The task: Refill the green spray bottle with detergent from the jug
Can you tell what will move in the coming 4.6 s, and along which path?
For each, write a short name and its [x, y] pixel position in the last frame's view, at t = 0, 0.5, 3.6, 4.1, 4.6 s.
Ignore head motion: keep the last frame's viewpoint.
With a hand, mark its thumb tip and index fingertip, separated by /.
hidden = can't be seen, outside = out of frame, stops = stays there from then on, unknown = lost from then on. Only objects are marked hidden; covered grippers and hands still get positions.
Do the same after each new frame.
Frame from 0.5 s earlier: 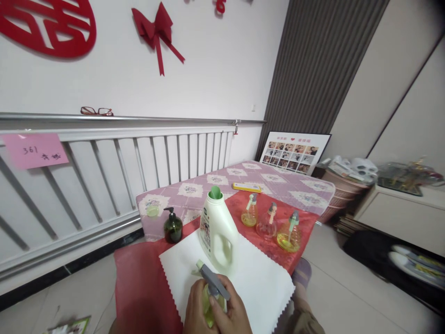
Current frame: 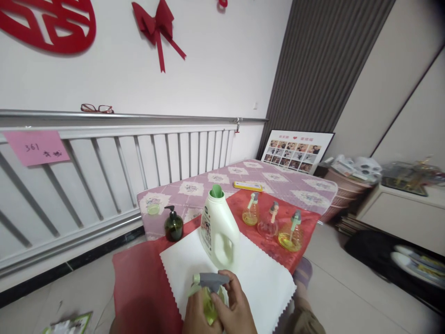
translucent green spray bottle: [210, 306] [215, 303] hidden hidden [202, 275]
gray trigger spray head: [211, 281] [212, 290] [245, 234] hidden hidden
left hand: [215, 306]/[207, 285] [219, 303]/[216, 281] unknown
right hand: [215, 293]/[219, 274] [214, 292]/[222, 262] [243, 232]/[245, 230] [243, 235]/[244, 227] [229, 241]/[232, 237]

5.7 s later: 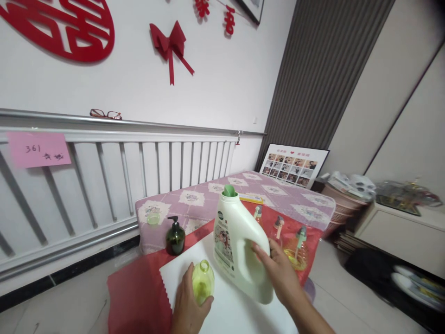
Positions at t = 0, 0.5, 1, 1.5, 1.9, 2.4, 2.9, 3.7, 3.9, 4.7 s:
pale green detergent jug: [241, 247] [285, 281] [293, 295] [286, 289] [285, 287] [284, 285] [285, 284] [285, 282] stops
right hand: [253, 243]/[253, 241] [280, 250]/[284, 257] [274, 266]/[281, 273] [262, 263]/[271, 265] [257, 259]/[267, 263] [254, 258]/[267, 259] [257, 258]/[265, 258] stops

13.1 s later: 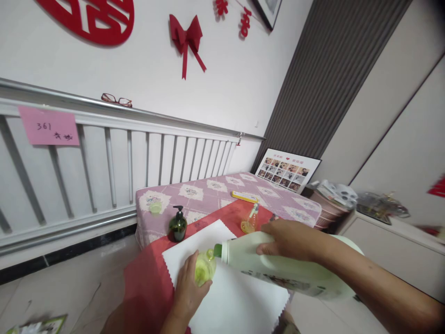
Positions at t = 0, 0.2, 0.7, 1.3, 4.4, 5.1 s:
translucent green spray bottle: [204, 268] [204, 268] [205, 268] [204, 268] [198, 274] [198, 288]
pale green detergent jug: [283, 263] [283, 264] [283, 264] [285, 270] [244, 241] [244, 241]
left hand: [205, 280]/[195, 251] [205, 280]/[195, 251] [204, 279]/[195, 251] [204, 280]/[195, 250] [198, 282]/[187, 257] [198, 303]/[188, 269]

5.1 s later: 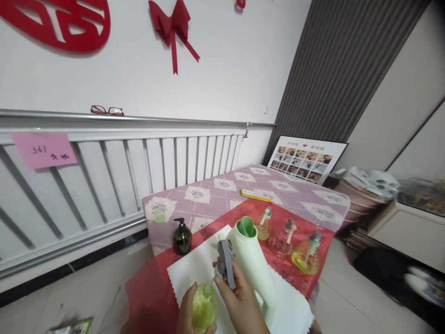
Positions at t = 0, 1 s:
gray trigger spray head: [225, 263] [222, 272]
right hand: [216, 274]/[216, 261] [216, 285]/[213, 269]

